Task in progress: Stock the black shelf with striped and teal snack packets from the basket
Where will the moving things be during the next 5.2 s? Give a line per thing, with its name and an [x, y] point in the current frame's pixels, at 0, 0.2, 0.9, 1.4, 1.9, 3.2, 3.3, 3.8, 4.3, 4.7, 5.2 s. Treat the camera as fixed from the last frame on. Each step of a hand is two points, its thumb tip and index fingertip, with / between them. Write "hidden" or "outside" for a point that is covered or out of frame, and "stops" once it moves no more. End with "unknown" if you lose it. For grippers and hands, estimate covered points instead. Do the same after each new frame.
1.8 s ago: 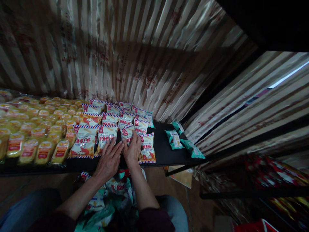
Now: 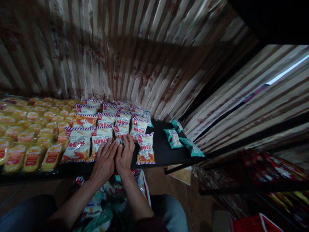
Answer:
striped white and orange snack packet: [122, 133] [125, 141] stops
striped white and orange snack packet: [145, 148] [147, 148] [146, 147] [143, 141] [142, 140] [142, 150] stops
left hand: [113, 156]/[119, 144] [113, 157]/[120, 145] [140, 169]/[143, 156] [138, 159]/[140, 147] [137, 160]/[140, 149] [130, 119]/[129, 112] [130, 117]/[130, 111] [129, 120]/[129, 115] [129, 118]/[128, 114] [129, 115]/[127, 111] [127, 115]/[125, 112]
right hand: [122, 145]/[123, 137] [133, 151]/[136, 141] [145, 155]/[156, 147] [142, 149]/[149, 139] [142, 149]/[149, 140] [141, 130]/[144, 120] [138, 122]/[141, 113] [135, 119]/[137, 115] [136, 118]/[135, 116] [137, 113]/[138, 109] [135, 111]/[135, 110]

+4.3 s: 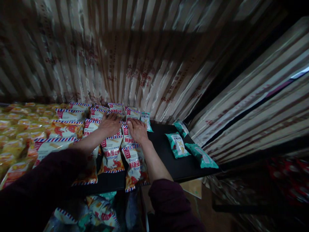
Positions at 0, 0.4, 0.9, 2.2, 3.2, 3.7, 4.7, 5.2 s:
left hand: [121, 123]/[121, 118] [120, 120]/[119, 115] [118, 120]/[117, 116] [82, 114]/[83, 112] [57, 151]/[60, 136] [60, 149]/[66, 135] [66, 156]/[70, 139] [90, 170]/[95, 153]
right hand: [128, 122]/[129, 120] [130, 116]/[132, 112] [128, 114]/[129, 112] [93, 116]/[95, 114] [61, 149]/[66, 138] [63, 150]/[69, 139] [76, 157]/[72, 145] [105, 157]/[109, 143]

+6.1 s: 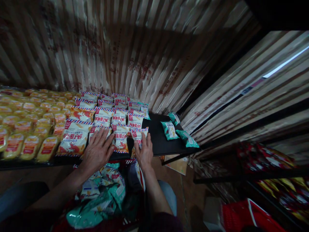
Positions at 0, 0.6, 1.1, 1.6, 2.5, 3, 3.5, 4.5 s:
left hand: [112, 146]/[114, 134] [117, 151]/[119, 138] [116, 150]/[118, 137] [115, 155]/[119, 142] [69, 192]/[70, 178] [78, 191]/[84, 179] [86, 191]/[91, 182] unknown
right hand: [137, 141]/[142, 133] [134, 140]/[139, 132] [134, 142]/[140, 134] [135, 147]/[141, 138] [132, 180]/[136, 170] [125, 182]/[130, 171] [136, 190]/[135, 175] [136, 183]/[134, 175]

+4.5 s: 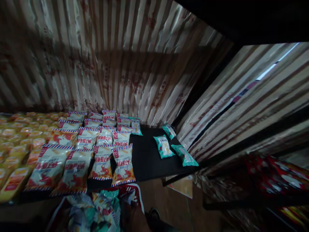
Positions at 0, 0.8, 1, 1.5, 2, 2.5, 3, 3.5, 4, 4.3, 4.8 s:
right hand: [125, 216]/[123, 204] [130, 215]/[125, 200] [128, 219]/[125, 202] [140, 221]/[136, 203] [144, 216]/[139, 200] [137, 202]/[135, 190] [128, 216]/[127, 203] [124, 230]/[121, 209] [135, 214]/[129, 206] [142, 180]/[140, 169] [130, 164]/[131, 155]

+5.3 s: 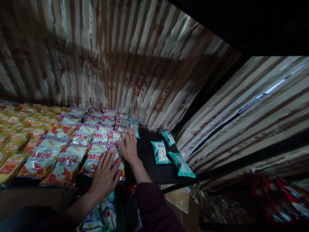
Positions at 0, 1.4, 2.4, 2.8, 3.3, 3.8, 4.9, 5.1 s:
striped white and orange snack packet: hidden hidden hidden hidden hidden [95, 225] [90, 221] [87, 221]
left hand: [120, 170]/[122, 158] [117, 165]/[116, 151] [121, 168]/[120, 154] [121, 167]/[120, 153] [121, 195]/[129, 184] [89, 220]/[98, 208] [80, 219]/[76, 220] [76, 220]/[75, 218]
right hand: [121, 139]/[123, 130] [114, 136]/[115, 130] [134, 129]/[136, 127] [135, 133]/[135, 129] [137, 174]/[135, 165] [129, 207]/[125, 201] [133, 210]/[134, 200] [133, 210]/[133, 199]

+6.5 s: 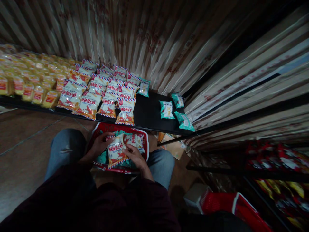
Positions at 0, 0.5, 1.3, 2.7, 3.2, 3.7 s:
striped white and orange snack packet: [117, 151] [119, 151] [123, 133] [127, 118] [126, 116] [119, 116]
left hand: [115, 139]/[114, 136] [117, 140]/[116, 133] [118, 135]/[118, 130] [122, 120]/[118, 109] [122, 118]/[118, 107] unknown
right hand: [122, 150]/[121, 147] [124, 144]/[124, 148] [128, 130]/[127, 127] [130, 116]/[132, 112] [130, 115]/[131, 111] [123, 115]/[124, 113]

